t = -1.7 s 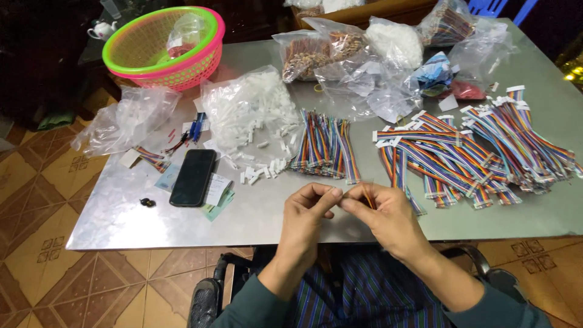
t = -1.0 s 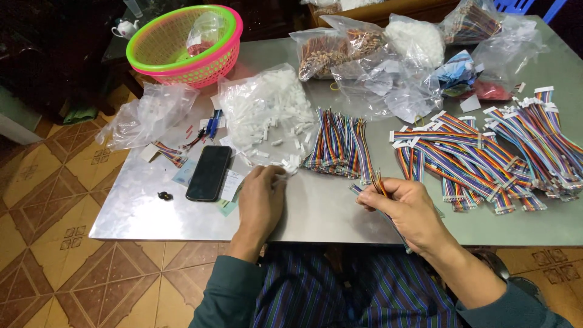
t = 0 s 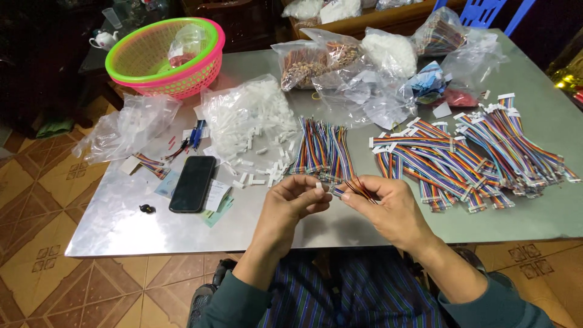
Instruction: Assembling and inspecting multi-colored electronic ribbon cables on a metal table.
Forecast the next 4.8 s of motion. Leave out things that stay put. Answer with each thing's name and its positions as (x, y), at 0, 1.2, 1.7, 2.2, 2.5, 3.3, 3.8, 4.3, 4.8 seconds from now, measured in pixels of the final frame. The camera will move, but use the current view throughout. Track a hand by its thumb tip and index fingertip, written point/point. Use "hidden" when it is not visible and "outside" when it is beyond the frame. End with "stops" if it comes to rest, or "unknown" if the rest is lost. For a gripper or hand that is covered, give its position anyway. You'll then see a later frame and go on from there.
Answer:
rainbow ribbon cable: (361, 192) (355, 192) (354, 192) (356, 192) (359, 197) (360, 195) (359, 195) (356, 193) (370, 211)
small white plastic connector: (319, 186) (329, 188) (332, 191) (333, 192) (330, 190) (330, 189) (332, 191) (335, 192) (338, 193)
left hand: (323, 191)/(319, 184) (325, 186)/(329, 180) (330, 190)/(331, 180) (330, 197)/(332, 182) (329, 196)/(329, 181) (328, 193)/(328, 178) (329, 195)/(331, 182) (331, 197)/(334, 184) (336, 198)/(338, 182)
right hand: (339, 195)/(340, 197) (343, 198)/(347, 205) (343, 196)/(348, 210) (344, 201)/(347, 209) (346, 194)/(346, 204) (346, 191)/(349, 204) (345, 196)/(351, 211) (346, 199)/(355, 211) (351, 202)/(356, 207)

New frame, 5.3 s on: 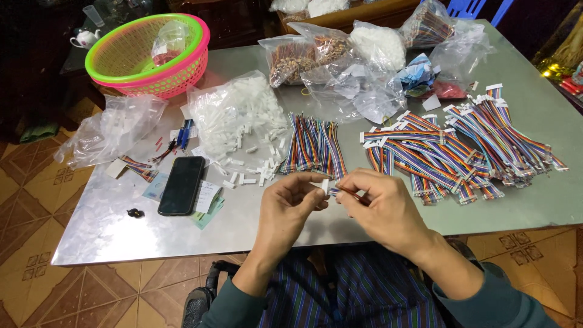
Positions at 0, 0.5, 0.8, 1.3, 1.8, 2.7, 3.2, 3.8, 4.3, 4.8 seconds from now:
rainbow ribbon cable: (353, 195) (346, 188) (343, 187) (341, 188) (334, 194) (342, 180) (347, 182) (364, 214) (359, 239) (360, 225)
small white plastic connector: (325, 187) (324, 186) (323, 185) (322, 186) (324, 186) (334, 136) (345, 137) (336, 173) (328, 188) (320, 202)
left hand: (325, 191)/(325, 177) (322, 191)/(324, 177) (319, 189)/(322, 176) (319, 191)/(321, 179) (320, 186)/(325, 196) (354, 224)/(350, 232) (353, 226)/(341, 239) (351, 220)/(334, 198) (340, 195)/(334, 199) (327, 197)/(324, 189)
right hand: (336, 189)/(342, 204) (338, 191)/(335, 201) (336, 193)/(335, 200) (336, 197)/(333, 202) (328, 195)/(323, 203) (350, 183)/(337, 186) (349, 192)/(350, 192) (351, 185)/(353, 188) (337, 206)/(340, 212) (342, 192)/(342, 196)

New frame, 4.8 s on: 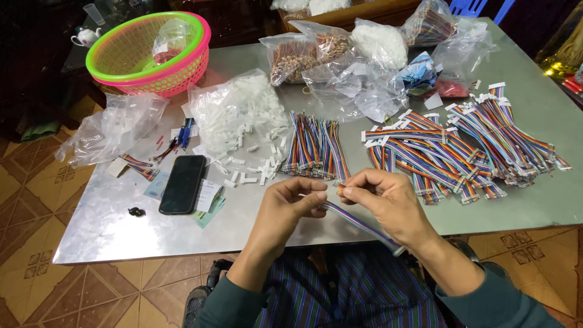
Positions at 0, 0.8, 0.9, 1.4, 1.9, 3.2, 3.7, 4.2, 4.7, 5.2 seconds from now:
rainbow ribbon cable: (361, 223) (368, 236) (368, 236) (376, 234) (342, 199) (442, 164) (428, 167) stops
small white plastic connector: (321, 200) (329, 191) (328, 191) (332, 189) (330, 187) (368, 143) hidden hidden hidden (377, 165)
rainbow ribbon cable: hidden hidden hidden hidden hidden (338, 156) (335, 155) (342, 148) (335, 143) (338, 173)
left hand: (328, 195)/(325, 187) (325, 188)/(328, 183) (324, 188)/(328, 183) (334, 196)/(332, 184) (331, 197)/(329, 183) (326, 193)/(324, 182) (328, 193)/(327, 186) (332, 192)/(328, 183) (317, 182)/(327, 179) (341, 208)/(339, 220)
right hand: (344, 191)/(343, 194) (340, 195)/(342, 201) (341, 194)/(342, 202) (348, 194)/(347, 198) (345, 190)/(342, 201) (367, 150)/(371, 145) (341, 171)/(340, 168) (344, 162)/(347, 167) (341, 163)/(343, 167) (341, 201)/(345, 209)

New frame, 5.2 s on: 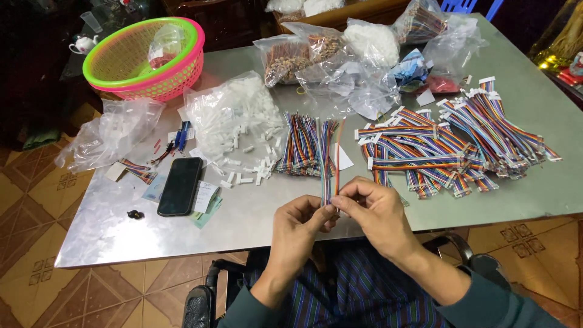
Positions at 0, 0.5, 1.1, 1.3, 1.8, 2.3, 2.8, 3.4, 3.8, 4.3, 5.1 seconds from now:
rainbow ribbon cable: (329, 171) (342, 185) (353, 202) (356, 209) (352, 228) (357, 238) (360, 211) (350, 185) stops
left hand: (333, 205)/(331, 217) (337, 218)/(336, 228) (346, 240)/(343, 248) (349, 249)/(345, 258) (343, 203)/(336, 199) (337, 196)/(332, 203) (272, 187)/(255, 178) (260, 178)/(258, 176) (311, 179)/(316, 173) (314, 180)/(319, 175) (319, 191)/(320, 175)
right hand: (333, 199)/(337, 207) (331, 209)/(326, 210) (343, 191)/(355, 198) (351, 182)/(359, 187) (333, 202)/(352, 214) (329, 214)/(340, 217) (336, 190)/(337, 193) (333, 194)/(335, 197) (331, 191)/(332, 195) (331, 192)/(334, 197) (336, 190)/(345, 203)

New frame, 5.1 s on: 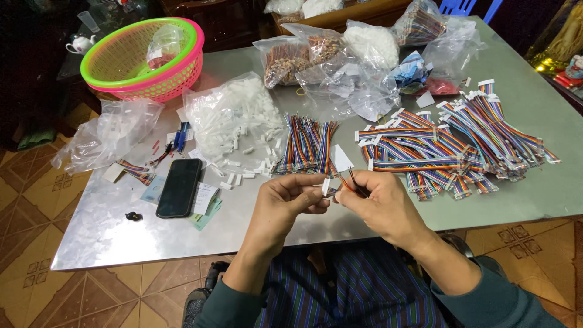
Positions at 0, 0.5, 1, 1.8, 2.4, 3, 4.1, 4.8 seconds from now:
rainbow ribbon cable: (351, 189) (350, 187) (348, 186) (340, 187) (341, 188) (333, 191) (325, 172) (353, 193)
small white plastic connector: (325, 187) (324, 186) (326, 187) (324, 187) (322, 186) (324, 186) (314, 126) (352, 145)
left hand: (322, 193)/(323, 177) (321, 193)/(322, 177) (323, 194)/(324, 179) (322, 193)/(324, 179) (321, 193)/(322, 178) (321, 185)/(327, 194) (340, 211)/(335, 222) (361, 233)/(340, 244)
right hand: (339, 192)/(348, 205) (334, 196)/(343, 203) (338, 196)/(339, 201) (335, 192)/(332, 200) (333, 196)/(332, 201) (326, 195)/(322, 204) (334, 204)/(336, 208) (355, 165)/(357, 168)

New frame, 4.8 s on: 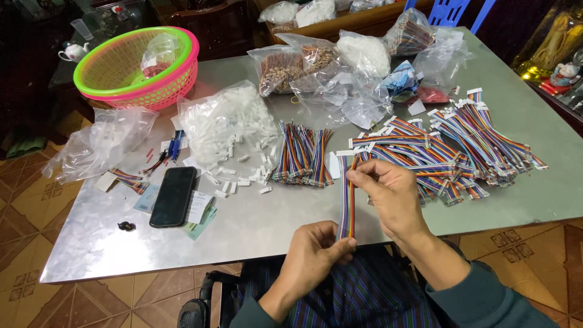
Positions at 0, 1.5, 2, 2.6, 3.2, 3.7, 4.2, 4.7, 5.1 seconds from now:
rainbow ribbon cable: (347, 200) (351, 237) (351, 245) (353, 242) (360, 245) (350, 233) (327, 204) stops
small white plastic connector: (345, 153) (311, 199) (314, 196) (317, 193) (320, 194) (317, 193) stops
left hand: (355, 240)/(335, 252) (306, 197)/(307, 189) (309, 193)/(308, 188) (314, 197)/(314, 190) stops
right hand: (349, 173)/(351, 176) (330, 195)/(331, 198) (325, 202)/(326, 205) (331, 197)/(332, 204) (331, 200)/(331, 206) (330, 198)/(324, 205) (326, 194)/(323, 205) (331, 196)/(322, 202) (327, 197)/(319, 203)

